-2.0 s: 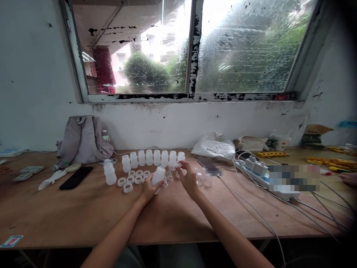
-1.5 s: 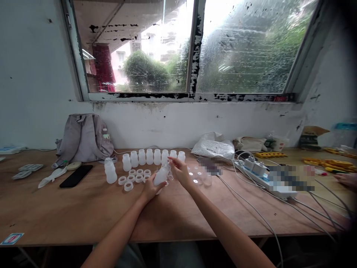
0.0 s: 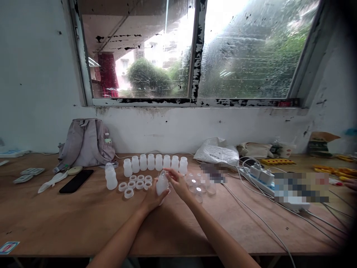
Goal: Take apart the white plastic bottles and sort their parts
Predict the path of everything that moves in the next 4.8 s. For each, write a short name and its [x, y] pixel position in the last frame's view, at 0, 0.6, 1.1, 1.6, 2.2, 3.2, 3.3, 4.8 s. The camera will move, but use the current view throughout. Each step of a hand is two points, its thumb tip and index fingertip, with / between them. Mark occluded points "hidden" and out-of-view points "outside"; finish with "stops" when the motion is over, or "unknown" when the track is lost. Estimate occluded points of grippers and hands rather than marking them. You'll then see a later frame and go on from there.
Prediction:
white plastic baby bottle: [162, 185] [159, 196] [124, 168] [122, 173] stops
clear dome cap: [163, 176] [158, 181] [122, 157] [120, 161] stops
white screw ring: [129, 193] [129, 193] [129, 193] [129, 193] [129, 193] [132, 192] [137, 188] [167, 183]
clear silicone nipple: hidden hidden [159, 190] [159, 190] [159, 190] [162, 198] [162, 198] [165, 186]
left hand: [168, 190]/[164, 182] [158, 182]/[160, 172] [124, 157]/[122, 153] [123, 162]/[121, 159] [121, 162]/[119, 158] [135, 194]/[134, 191] [140, 193]/[141, 190] [165, 178]/[165, 181]
right hand: [167, 174]/[163, 170] [170, 176]/[165, 172] [172, 181]/[169, 179] [172, 186]/[168, 183] [171, 190]/[167, 188] [164, 195]/[162, 195] [166, 192]/[163, 191] [170, 184]/[167, 180]

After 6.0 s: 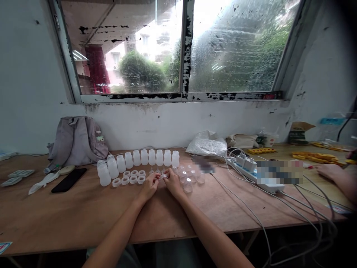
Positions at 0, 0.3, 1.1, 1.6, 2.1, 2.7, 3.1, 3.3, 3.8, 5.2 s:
white plastic baby bottle: [121, 164] [121, 164] [121, 164] [121, 164] [121, 164] [121, 163] [138, 171] [149, 183] [152, 179] [148, 177]
left hand: [157, 180]/[160, 177] [148, 178]/[146, 179] [147, 177]/[145, 177] [146, 177]/[145, 176] [155, 177]/[155, 176] [125, 161]/[123, 159] [141, 171]/[141, 167] [152, 180]/[153, 174] [153, 184]/[152, 172] [148, 181]/[149, 171]
right hand: [166, 178]/[164, 174] [168, 180]/[164, 171] [167, 176]/[163, 172] [164, 176]/[161, 170] [160, 177]/[158, 171] [163, 175]/[163, 168] [163, 175]/[164, 169] [163, 174]/[164, 168] [163, 175]/[162, 168] [164, 175]/[162, 173]

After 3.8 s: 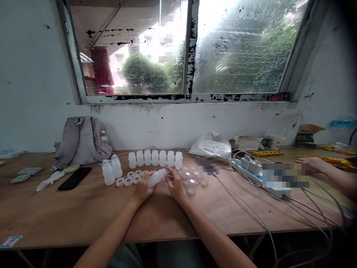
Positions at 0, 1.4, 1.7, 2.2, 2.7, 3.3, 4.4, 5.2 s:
clear dome cap: [191, 189] [191, 189] [191, 189] [191, 189] [191, 189] [191, 189] [177, 176] [167, 175]
right hand: [167, 175]/[165, 168] [167, 175]/[165, 173] [166, 175]/[166, 175] [167, 172]/[169, 183] [166, 173]/[168, 183] [163, 175]/[164, 180] [176, 175]/[176, 175] [167, 172]/[171, 177]

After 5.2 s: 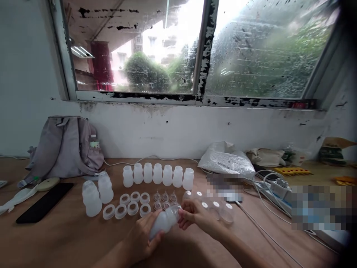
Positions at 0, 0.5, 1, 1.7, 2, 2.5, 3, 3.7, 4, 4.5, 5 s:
white plastic baby bottle: [161, 225] [151, 203] [142, 183] [121, 181] stops
white screw ring: [170, 217] [153, 195] [138, 175] [120, 173] stops
clear dome cap: [177, 212] [160, 189] [136, 171] [119, 169] stops
white screw ring: [145, 211] [145, 211] [145, 211] [145, 211] [145, 211] [146, 210] [156, 205] [160, 224] [160, 224] [167, 221] [176, 210]
clear silicone nipple: hidden hidden [159, 214] [159, 214] [159, 214] [159, 214] [161, 225] [161, 225] [162, 225] [167, 222] [176, 211]
right hand: [179, 209]/[181, 213] [159, 197]/[162, 191] [173, 181]/[170, 179] [172, 196]/[173, 195] [167, 207]/[167, 205] [163, 221]/[161, 213] [171, 230]/[164, 223] [175, 222]/[169, 220] [175, 222]/[169, 221] [175, 225]/[169, 214] [180, 211]/[181, 210]

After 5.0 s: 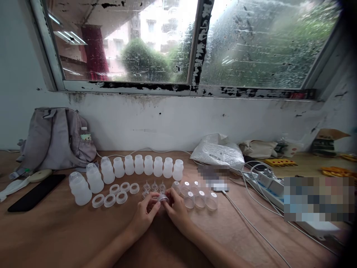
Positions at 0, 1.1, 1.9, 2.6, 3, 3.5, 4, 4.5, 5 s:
white plastic baby bottle: [119, 167] [119, 167] [119, 166] [143, 197] [148, 209] [149, 206] [150, 201] [150, 204] [149, 204]
clear silicone nipple: [161, 199] [161, 203] [165, 200] [165, 200] [163, 198] [165, 196] [168, 194] [165, 190] [166, 193]
left hand: [161, 202]/[162, 198] [161, 206]/[162, 202] [125, 167]/[119, 159] [142, 190]/[144, 187] [148, 204]/[145, 191] [157, 210]/[152, 195] [156, 208]/[151, 191] [154, 206]/[152, 194] [153, 205]/[152, 194]
right hand: [165, 199]/[166, 199] [166, 203]/[165, 197] [169, 200]/[162, 193] [167, 198]/[162, 196] [164, 199]/[161, 195] [165, 197]/[163, 196] [166, 191]/[165, 190] [167, 195]/[165, 184] [170, 192]/[168, 182]

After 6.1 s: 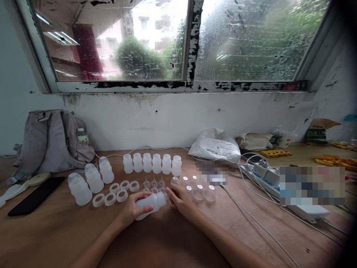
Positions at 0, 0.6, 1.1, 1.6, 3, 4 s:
white plastic baby bottle: [148, 205] [149, 204] [147, 196] [147, 198] [151, 202] [154, 200]
white screw ring: [161, 199] [159, 196] [156, 187] [156, 188] [161, 194] [158, 190]
clear silicone nipple: [166, 197] [164, 192] [161, 182] [162, 183] [166, 190] [161, 185]
clear dome cap: [175, 182] [175, 182] [175, 182] [173, 186] [165, 191] [159, 186]
left hand: [153, 207]/[154, 196] [154, 206]/[155, 196] [152, 199]/[149, 188] [152, 200]/[149, 188] [156, 208]/[154, 196] [158, 207]/[155, 191]
right hand: [166, 188]/[172, 199] [161, 197]/[159, 190] [177, 179]/[173, 173] [174, 183]/[172, 180] [169, 184]/[168, 187] [165, 191]/[162, 176]

